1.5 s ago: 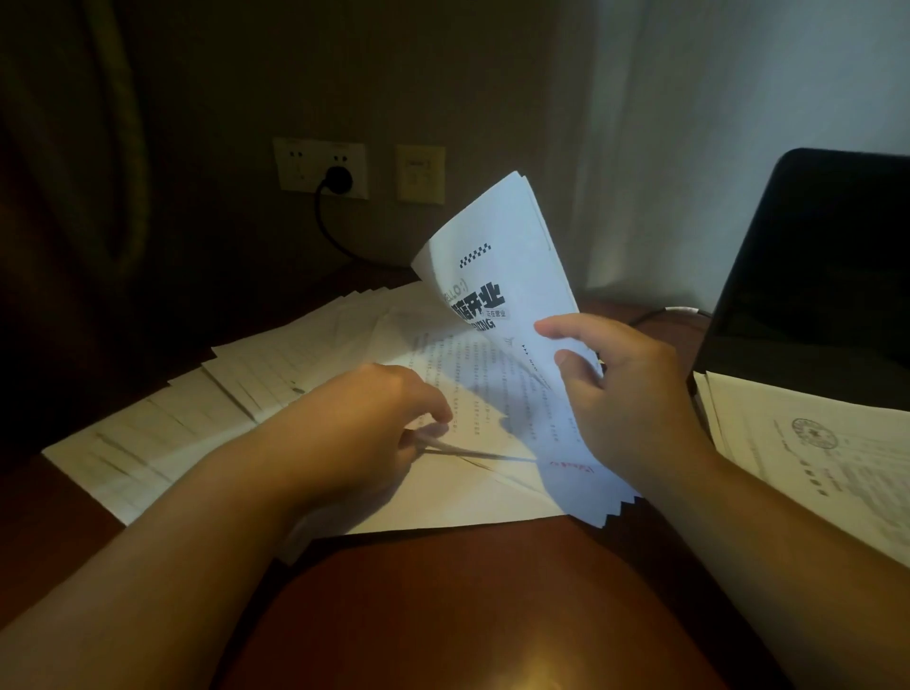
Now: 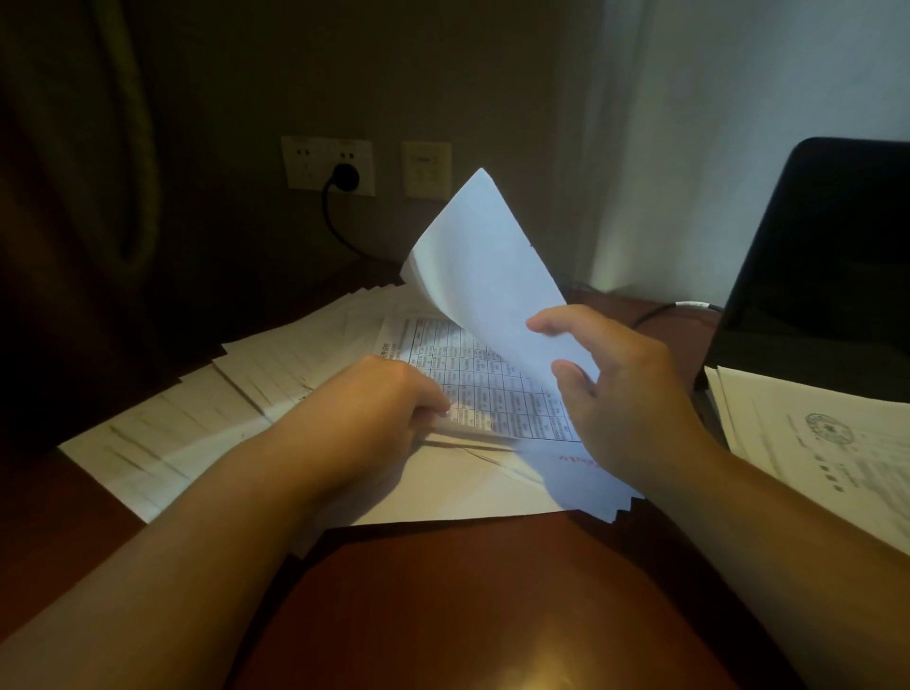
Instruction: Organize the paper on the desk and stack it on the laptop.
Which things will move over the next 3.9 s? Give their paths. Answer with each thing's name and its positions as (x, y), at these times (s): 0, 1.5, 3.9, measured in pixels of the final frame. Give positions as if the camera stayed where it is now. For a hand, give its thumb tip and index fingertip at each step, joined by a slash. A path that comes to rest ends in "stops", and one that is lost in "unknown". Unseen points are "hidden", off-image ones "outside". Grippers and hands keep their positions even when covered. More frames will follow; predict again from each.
bundle of printed paper sheets: (512, 306) (481, 309) (543, 292)
left hand: (436, 409)/(454, 409) (534, 365)/(491, 312) (434, 297)/(446, 276)
right hand: (554, 361)/(530, 323) (506, 388)/(476, 335) (631, 272)/(617, 272)

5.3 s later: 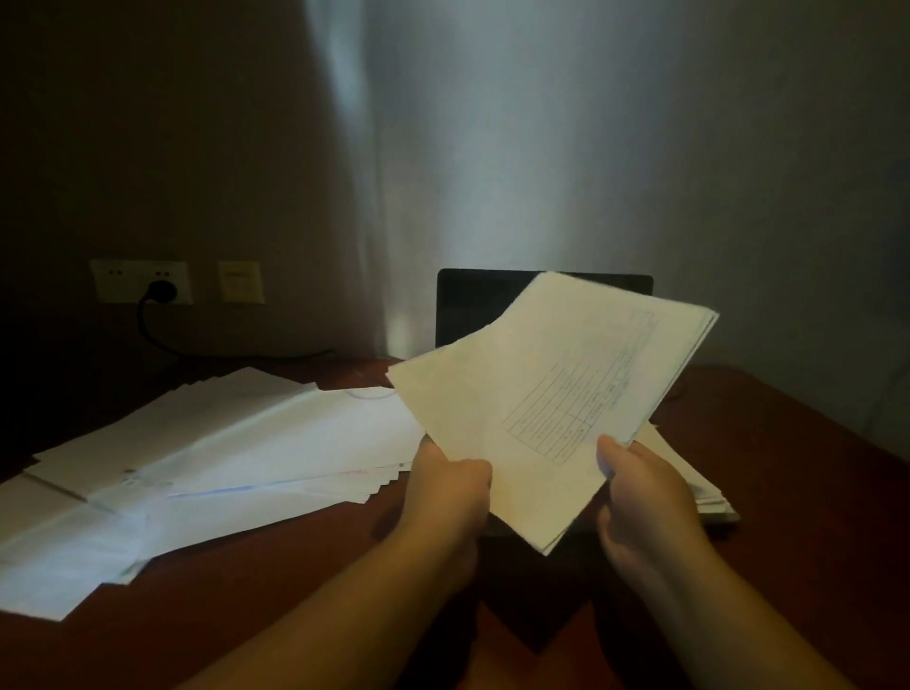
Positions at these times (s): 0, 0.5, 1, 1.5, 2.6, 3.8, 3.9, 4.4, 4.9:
bundle of printed paper sheets: (555, 391) (540, 396) (559, 444) (552, 435) stops
bundle of white paper sheets: (306, 434) (306, 434) (306, 434) (306, 434) (306, 434) (306, 434) (306, 434) (294, 429) (289, 415)
left hand: (479, 458)/(474, 427) (460, 430)/(461, 395) (481, 435)/(456, 398) (454, 437)/(432, 409) (296, 412)/(293, 389) (309, 475)/(299, 414) (307, 477)/(300, 413) (297, 469)/(300, 447) (291, 436)/(293, 388)
right hand: (585, 445)/(573, 441) (627, 449)/(680, 421) (632, 475)/(656, 437) (585, 462)/(598, 426) (328, 415)/(320, 396) (310, 484)/(294, 426) (308, 480)/(303, 431) (314, 469)/(311, 464) (322, 435)/(317, 448)

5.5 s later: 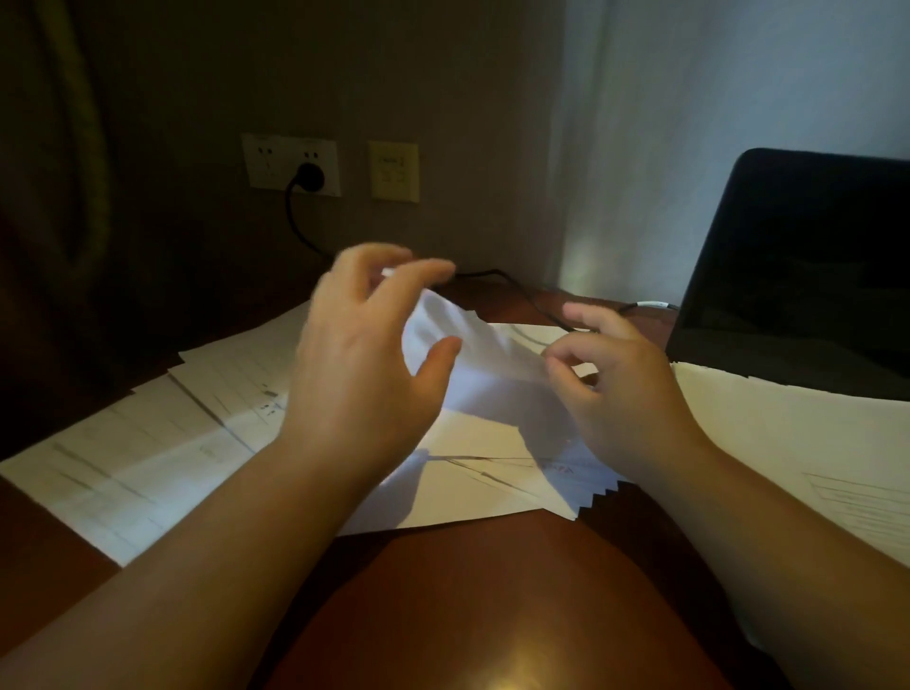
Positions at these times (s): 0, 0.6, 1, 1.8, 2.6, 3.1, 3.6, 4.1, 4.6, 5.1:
bundle of white paper sheets: (476, 349) (467, 338) (462, 354) (484, 309) (456, 360) (473, 360) (480, 312) (481, 317) (449, 346) (467, 299)
left hand: (456, 345)/(443, 263) (483, 452)/(488, 401) (464, 391)/(473, 381) (486, 464)/(489, 383) (445, 444)/(486, 407) (452, 364)/(460, 311) (491, 461)/(495, 377) (475, 435)/(490, 406) (447, 380)/(450, 370) (509, 365)/(464, 324)
right hand: (545, 355)/(534, 372) (556, 358)/(525, 361) (503, 423)/(488, 402) (541, 352)/(544, 329) (490, 424)/(482, 392) (507, 405)/(503, 395) (530, 366)/(533, 364) (530, 367)/(531, 360) (487, 428)/(479, 388) (514, 373)/(516, 309)

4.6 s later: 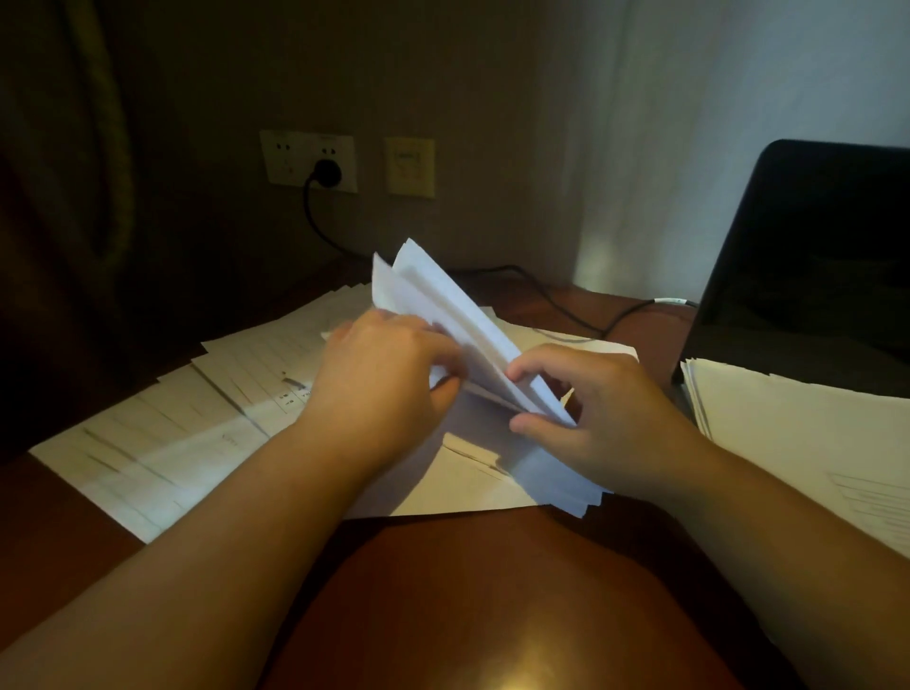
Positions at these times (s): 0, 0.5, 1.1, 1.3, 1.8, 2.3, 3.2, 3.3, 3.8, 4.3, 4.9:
bundle of white paper sheets: (469, 339) (486, 294) (506, 326) (504, 324) (539, 233) (538, 262) (517, 270) (534, 268) (686, 325) (799, 408) (839, 454)
left hand: (465, 373)/(468, 363) (528, 358)/(483, 318) (446, 333)/(438, 277) (442, 305)/(434, 277) (437, 276)/(418, 244) (454, 312)/(432, 271) (469, 295)/(451, 267) (490, 300)/(471, 266) (728, 371)/(734, 335) (840, 381)/(805, 306) (775, 481)/(775, 442)
right hand: (505, 421)/(498, 381) (533, 366)/(536, 303) (590, 316)/(618, 255) (596, 327)/(602, 292) (646, 264)/(665, 239) (620, 306)/(612, 275) (665, 266)/(646, 263) (695, 280)/(676, 270) outside outside outside

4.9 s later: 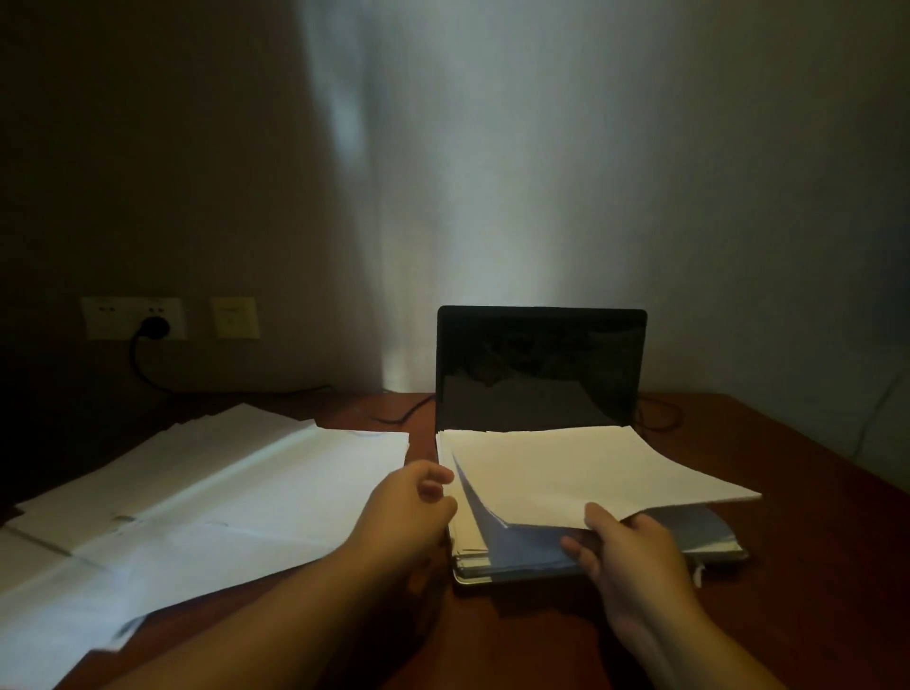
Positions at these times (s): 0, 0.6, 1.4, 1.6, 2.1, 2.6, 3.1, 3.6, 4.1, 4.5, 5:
bundle of creased white paper sheets: (291, 491) (291, 491) (291, 491) (291, 491) (291, 491) (290, 480) (282, 472) (284, 470) (290, 468) stops
left hand: (450, 492)/(449, 470) (447, 503)/(465, 492) (380, 495)/(393, 477) (333, 504)/(341, 481) (300, 515)/(302, 481) (296, 514)/(306, 484) (267, 481)/(284, 469) (266, 480)/(282, 472) (285, 492)/(294, 469) (311, 523)/(322, 492) (300, 514)/(308, 521)
right hand: (583, 511)/(588, 517) (573, 525)/(552, 540) (419, 498)/(409, 516) (349, 476)/(343, 478) (295, 552)/(292, 489) (303, 525)/(301, 498) (285, 514)/(290, 488) (308, 495)/(294, 488) (333, 472)/(317, 473) (339, 487)/(317, 478) (302, 517)/(304, 515)

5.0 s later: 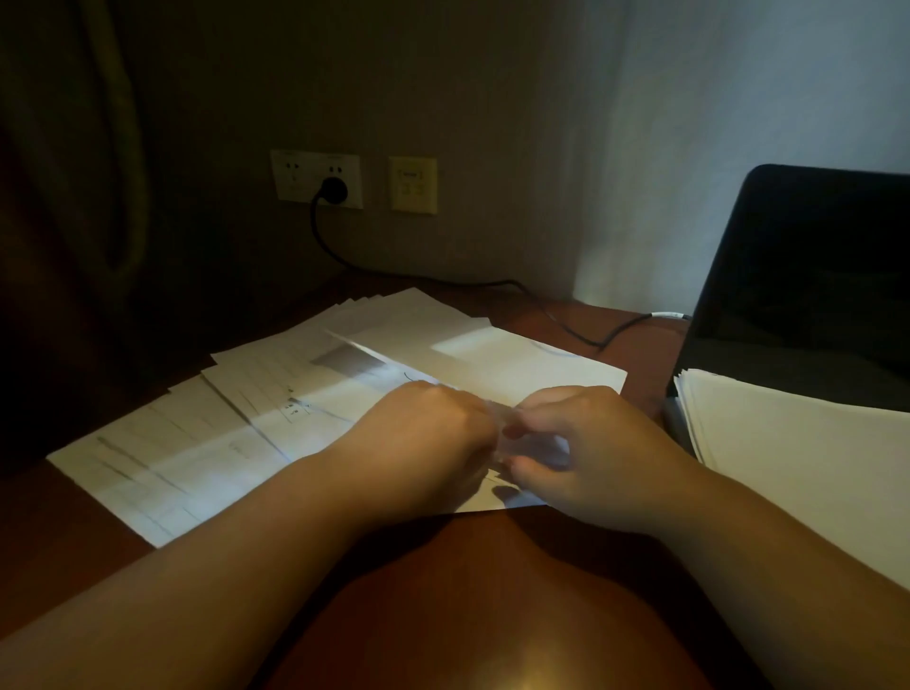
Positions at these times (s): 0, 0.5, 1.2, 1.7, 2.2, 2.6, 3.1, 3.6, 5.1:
bundle of creased white paper sheets: (483, 377) (497, 381) (473, 359) (477, 381) (481, 383) (479, 332) (471, 350) (471, 391) (486, 258)
left hand: (492, 446)/(498, 456) (494, 452)/(502, 387) (496, 458)/(505, 450) (472, 406)/(475, 403) (469, 406)/(479, 382) (510, 479)/(513, 417) (507, 462)/(521, 428) (474, 412)/(494, 409) (422, 324)/(403, 295)
right hand: (500, 457)/(496, 450) (537, 406)/(526, 429) (552, 384)/(520, 370) (505, 442)/(496, 404) (523, 406)/(520, 410) (555, 377)/(546, 335) (546, 390)/(522, 370) (485, 474)/(481, 412) (592, 328)/(586, 307)

